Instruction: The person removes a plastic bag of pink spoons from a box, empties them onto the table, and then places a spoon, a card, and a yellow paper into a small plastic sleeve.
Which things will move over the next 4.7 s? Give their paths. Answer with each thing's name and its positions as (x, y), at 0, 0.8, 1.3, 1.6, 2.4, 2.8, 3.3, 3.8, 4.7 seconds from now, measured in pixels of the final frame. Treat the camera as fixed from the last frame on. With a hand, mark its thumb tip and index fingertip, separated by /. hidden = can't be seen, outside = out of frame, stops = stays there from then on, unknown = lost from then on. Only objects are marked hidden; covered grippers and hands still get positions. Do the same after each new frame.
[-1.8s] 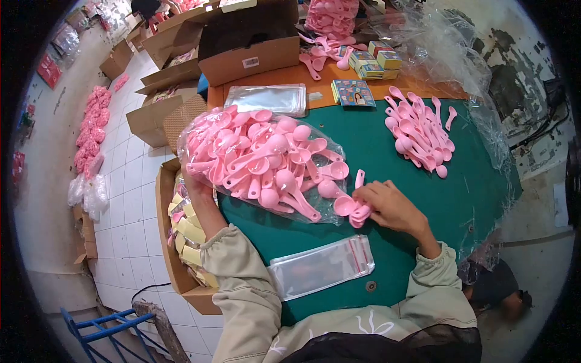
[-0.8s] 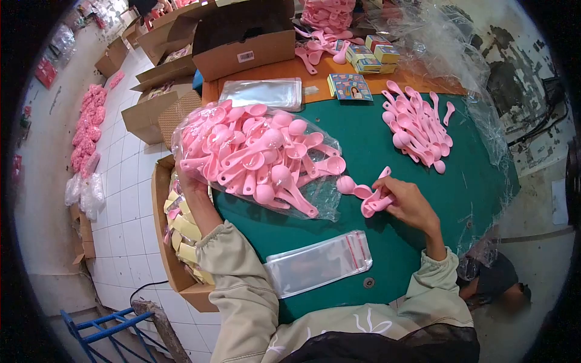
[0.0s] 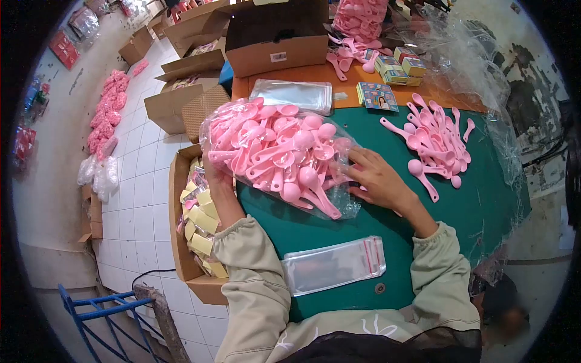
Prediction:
bunch of pink spoons: hidden (386, 204) (407, 178) (431, 150) hidden hidden hidden hidden hidden
right hand: (352, 185)/(342, 171) (399, 211)/(398, 197) (415, 181)/(412, 173) (434, 149)/(434, 142) (382, 192)/(374, 175) (367, 184)/(358, 168) (391, 215)/(383, 198) (347, 189)/(329, 171) (368, 205)/(358, 184)

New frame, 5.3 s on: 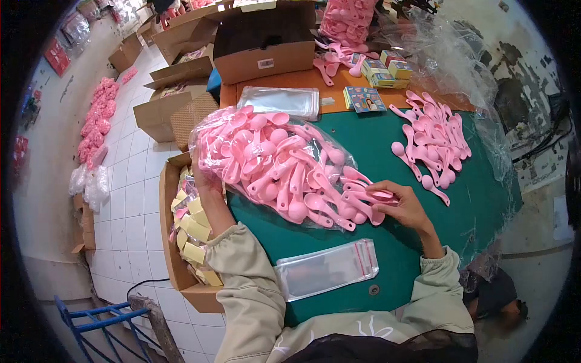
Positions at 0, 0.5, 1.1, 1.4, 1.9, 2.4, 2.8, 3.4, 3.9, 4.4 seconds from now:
bunch of pink spoons: (370, 196) (390, 179) hidden hidden hidden hidden hidden hidden hidden hidden
bunch of pink spoons: hidden (355, 208) (355, 208) (341, 208) (344, 204) (412, 173) hidden hidden hidden hidden
bunch of pink spoons: hidden hidden hidden hidden hidden hidden hidden hidden (372, 194) (383, 201)
right hand: (375, 209)/(369, 189) (397, 200)/(396, 179) (392, 183)/(391, 157) (341, 220)/(328, 197) (355, 221)/(343, 186) (414, 187)/(403, 151) (441, 141)/(443, 120) (327, 182)/(318, 161) (383, 213)/(377, 186) (401, 199)/(375, 187)

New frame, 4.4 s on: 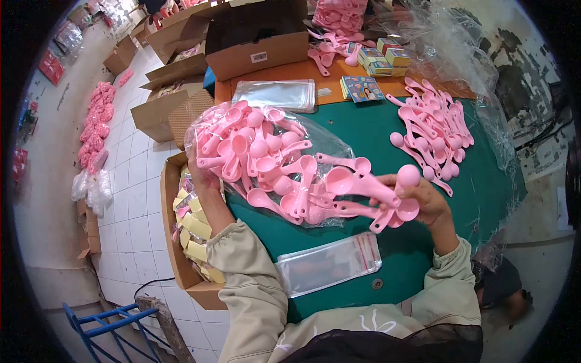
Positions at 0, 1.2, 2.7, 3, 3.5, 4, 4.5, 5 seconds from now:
bunch of pink spoons: (383, 193) (444, 122) hidden hidden hidden hidden hidden hidden
bunch of pink spoons: hidden hidden (350, 183) (365, 177) (361, 186) (371, 193) (387, 203) (383, 196)
right hand: (402, 191)/(374, 179) (452, 111)/(450, 106) (357, 190)/(346, 176) (377, 187)/(365, 169) (360, 212)/(367, 173) (373, 212)/(372, 181) (388, 222)/(385, 193) (381, 222)/(370, 207)

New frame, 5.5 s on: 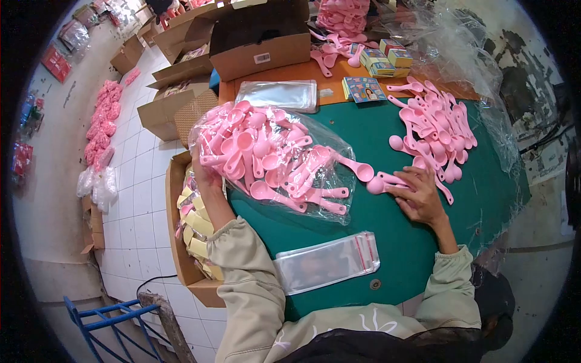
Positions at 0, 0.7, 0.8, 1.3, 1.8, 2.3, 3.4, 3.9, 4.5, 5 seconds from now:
bunch of pink spoons: hidden hidden hidden hidden (316, 183) (349, 170) hidden hidden hidden hidden
bunch of pink spoons: hidden hidden hidden hidden hidden hidden (320, 180) (315, 186) (321, 167) (390, 141)
right hand: (399, 201)/(389, 188) (410, 141)/(410, 131) (382, 161)/(379, 149) (322, 173)/(313, 161) (329, 175)/(321, 167) (361, 175)/(356, 169) (332, 195)/(331, 169) (328, 195)/(323, 170) (339, 178)/(337, 164) (409, 156)/(404, 150)

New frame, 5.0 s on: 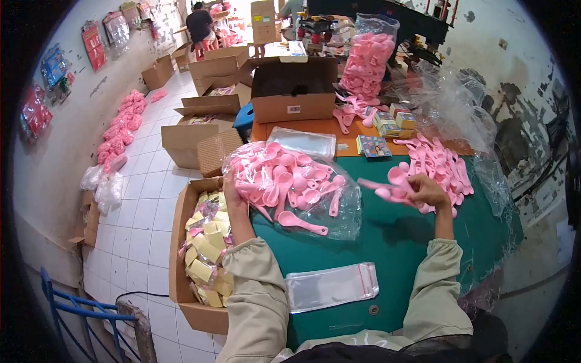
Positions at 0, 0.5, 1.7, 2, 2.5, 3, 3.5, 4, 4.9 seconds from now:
bunch of pink spoons: (392, 187) (438, 167) hidden hidden hidden hidden hidden hidden hidden
bunch of pink spoons: hidden hidden (362, 194) (375, 189) (429, 155) hidden hidden hidden hidden
bunch of pink spoons: hidden hidden hidden hidden hidden hidden hidden (313, 208) (355, 199)
right hand: (407, 199)/(402, 194) (438, 169)/(443, 163) (369, 201)/(361, 190) (378, 194)/(370, 180) (426, 166)/(426, 146) (356, 201)/(356, 197) (439, 164)/(441, 158) (325, 218)/(302, 203) (358, 204)/(353, 196)

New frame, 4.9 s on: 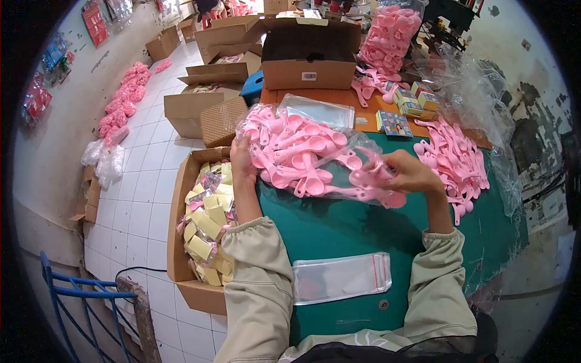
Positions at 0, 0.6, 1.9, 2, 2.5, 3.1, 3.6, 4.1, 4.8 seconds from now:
large clear plastic bag of pink spoons: (304, 153) hidden (308, 165) (307, 165) (305, 160) (303, 161) (305, 162) (306, 163) (301, 153)
bunch of pink spoons: (378, 181) (418, 161) (466, 150) (464, 150) hidden hidden hidden hidden hidden
bunch of pink spoons: hidden hidden hidden hidden (355, 185) (350, 191) (386, 187) (433, 171) hidden
right hand: (381, 187)/(375, 177) (416, 165)/(406, 158) (468, 149)/(473, 135) (465, 153)/(469, 134) (348, 192)/(355, 171) (351, 196)/(353, 180) (387, 201)/(389, 179) (432, 180)/(437, 165) (343, 189)/(321, 176)

